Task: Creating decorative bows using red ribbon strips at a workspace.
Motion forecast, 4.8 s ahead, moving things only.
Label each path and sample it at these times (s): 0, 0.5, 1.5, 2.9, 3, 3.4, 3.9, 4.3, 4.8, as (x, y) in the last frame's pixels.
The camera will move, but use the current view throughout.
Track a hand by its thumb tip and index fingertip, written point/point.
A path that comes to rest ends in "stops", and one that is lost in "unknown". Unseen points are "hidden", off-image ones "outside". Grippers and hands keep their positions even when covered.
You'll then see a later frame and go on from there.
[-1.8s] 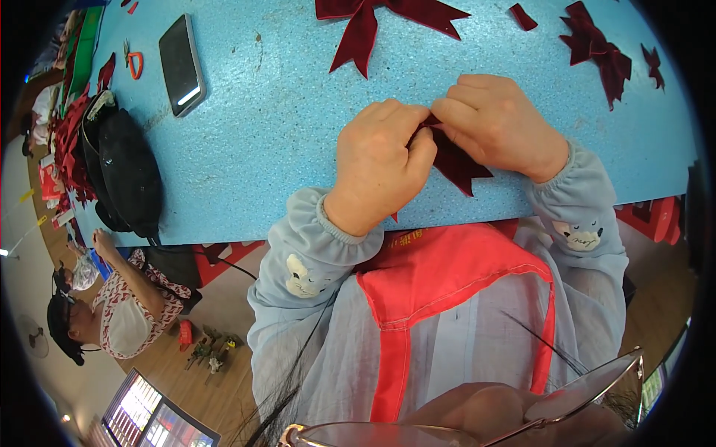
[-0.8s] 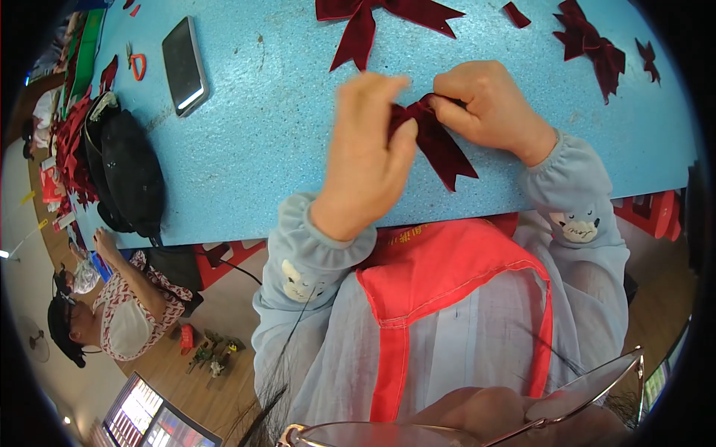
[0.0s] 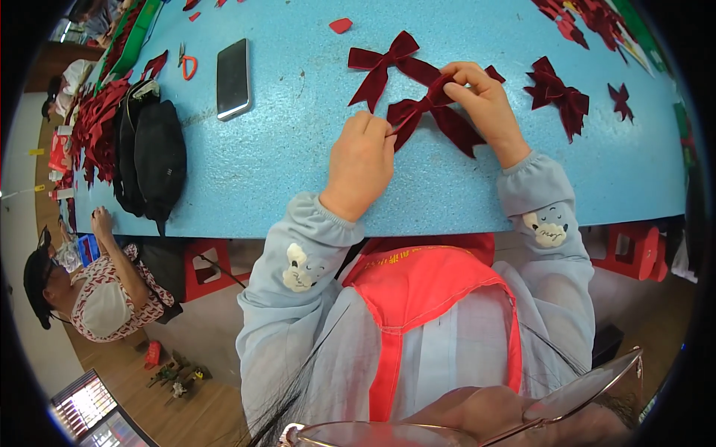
dark red velvet ribbon bow: (430, 107) (432, 132) (421, 174) (408, 165) (411, 162) (435, 151) (424, 154) (424, 143) (430, 144)
left hand: (397, 139)/(386, 129) (391, 157)/(383, 171) (410, 154)/(411, 149) (401, 144)/(405, 147) (408, 143)/(410, 145) (417, 171)/(407, 151) (419, 179)/(410, 171) (413, 178)/(406, 177) (424, 154)/(415, 152)
right hand: (448, 83)/(447, 81) (462, 110)/(464, 113) (446, 162)/(443, 156) (446, 188)/(444, 184) (448, 185)/(447, 174) (484, 159)/(489, 142) (415, 131)/(420, 125) (422, 112)/(428, 108) (446, 147)/(442, 131)

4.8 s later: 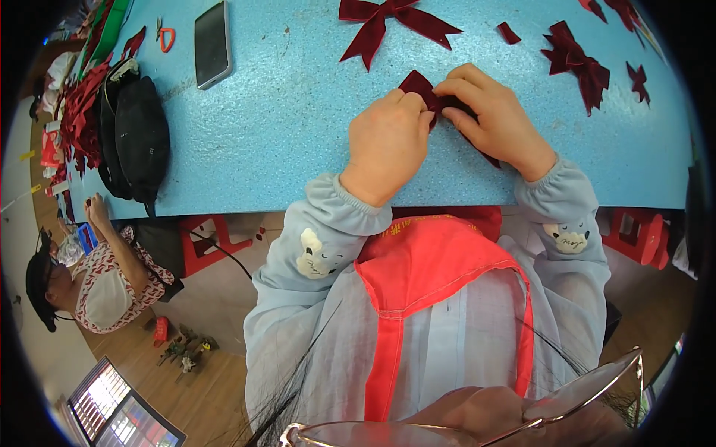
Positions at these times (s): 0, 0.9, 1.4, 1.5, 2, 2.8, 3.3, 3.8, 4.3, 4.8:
dark red velvet ribbon bow: (436, 105) (458, 105) (472, 105) (469, 106) (474, 113) (474, 75) (469, 84) (462, 72) (464, 77) (475, 88)
left hand: (429, 116)/(419, 114) (442, 98)/(441, 97) (458, 98)/(459, 102) (455, 101)/(456, 105) (468, 126)/(464, 115) (477, 126)/(467, 117) (472, 111)/(473, 101) (459, 105)/(459, 98) (464, 83)/(458, 83) (476, 95)/(468, 87)
right hand: (454, 110)/(450, 91) (465, 102)/(458, 90) (482, 86)/(472, 85) (478, 83)/(468, 83) (472, 88)/(457, 82) (466, 85)/(462, 75) (464, 88)/(453, 73) (465, 86)/(451, 66) (490, 67)/(480, 49) (485, 74)/(479, 72)

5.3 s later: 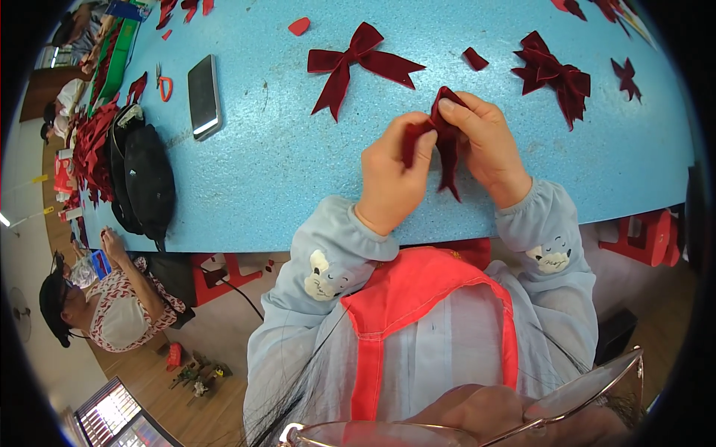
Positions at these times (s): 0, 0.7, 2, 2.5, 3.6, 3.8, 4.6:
dark red velvet ribbon bow: (440, 130) (430, 130) (430, 131) (425, 123) (426, 118) (425, 126) (427, 116)
left hand: (440, 145)/(428, 123) (415, 128)/(411, 125) (424, 137)/(419, 124) (420, 131)/(420, 124) (413, 124)/(418, 118) (411, 119)/(415, 117) (417, 115)/(420, 111)
right hand: (443, 108)/(435, 110) (436, 115)/(428, 113) (436, 114)/(430, 106) (434, 120)/(431, 110) (442, 111)/(431, 96) (439, 112)/(428, 102) (433, 117)/(427, 107)

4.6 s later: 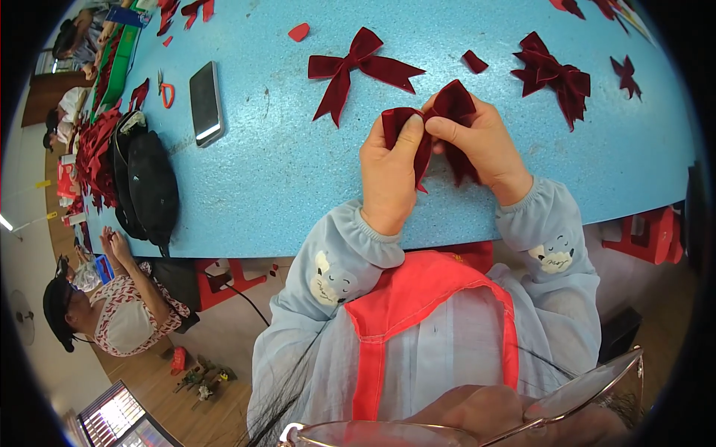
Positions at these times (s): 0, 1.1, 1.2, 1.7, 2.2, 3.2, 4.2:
dark red velvet ribbon bow: (428, 121) (432, 129) (435, 127) (429, 109) (423, 113) (429, 142) (424, 149)
left hand: (418, 120)/(421, 115) (418, 126)/(422, 121) (426, 128)/(424, 120) (419, 113)/(420, 108) (412, 116)/(412, 110) (425, 172)/(417, 150) (413, 214)/(418, 196)
right hand: (434, 122)/(428, 111) (443, 111)/(437, 108) (446, 102)/(435, 102) (452, 92)/(438, 96) (442, 115)/(429, 98) (432, 123)/(427, 112) (440, 139)/(430, 128)

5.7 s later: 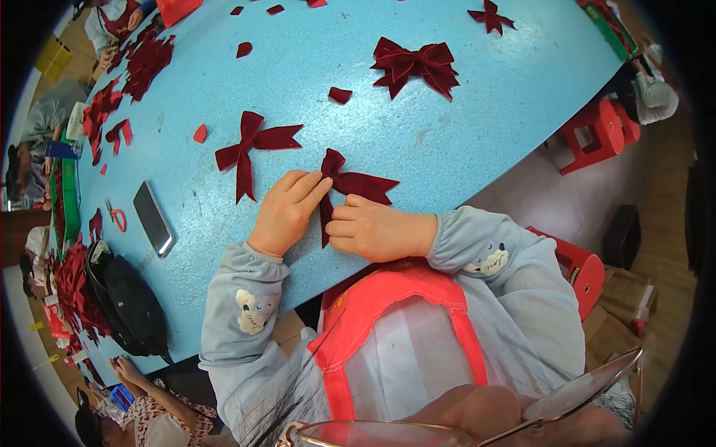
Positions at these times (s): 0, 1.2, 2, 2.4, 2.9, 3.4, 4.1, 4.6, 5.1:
dark red velvet ribbon bow: (332, 182) (334, 179) (343, 180) (337, 179) (342, 186) (346, 187) (355, 203) stops
left hand: (314, 200)/(329, 178) (326, 273)/(326, 261) (333, 200)/(327, 197) (324, 180)/(330, 187) (332, 190)/(343, 202) (317, 200)/(307, 190) (341, 183)/(348, 181) (324, 179)/(347, 179) (326, 178)/(350, 177)
right hand: (354, 248)/(346, 241) (436, 174)/(427, 175) (356, 176)/(340, 160) (365, 170)/(346, 153) (373, 180)/(354, 157) (374, 174)/(366, 174) (366, 196)/(356, 184) (362, 194)/(356, 186) (367, 184)/(361, 184)

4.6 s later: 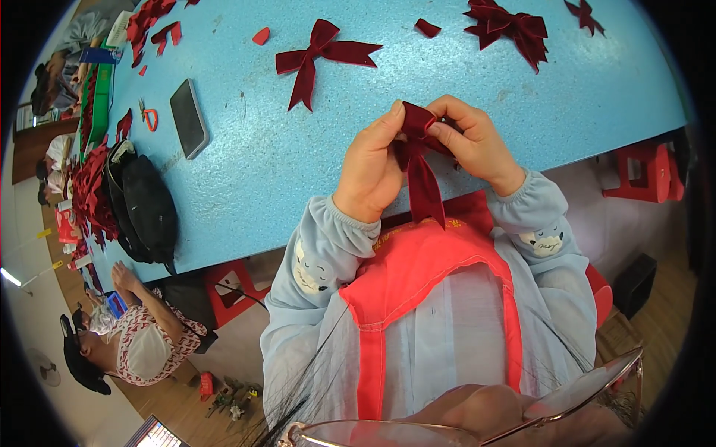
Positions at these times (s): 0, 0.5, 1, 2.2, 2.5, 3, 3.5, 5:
dark red velvet ribbon bow: (417, 145) (422, 142) (432, 140) (461, 141) (460, 142) (459, 138) (451, 144) (454, 146)
left hand: (395, 104)/(418, 111) (397, 104)/(422, 110) (415, 111)/(432, 114) (456, 137)/(462, 138) (451, 143)/(455, 145) (448, 147)/(454, 136) (440, 148)/(449, 137) (443, 153)/(437, 147)
right hand: (429, 133)/(425, 123) (439, 123)/(431, 122) (442, 118)/(430, 114) (463, 107)/(458, 111) (456, 112)/(456, 115) (461, 113)/(460, 103) (434, 130)/(461, 127) (448, 138)/(460, 136)

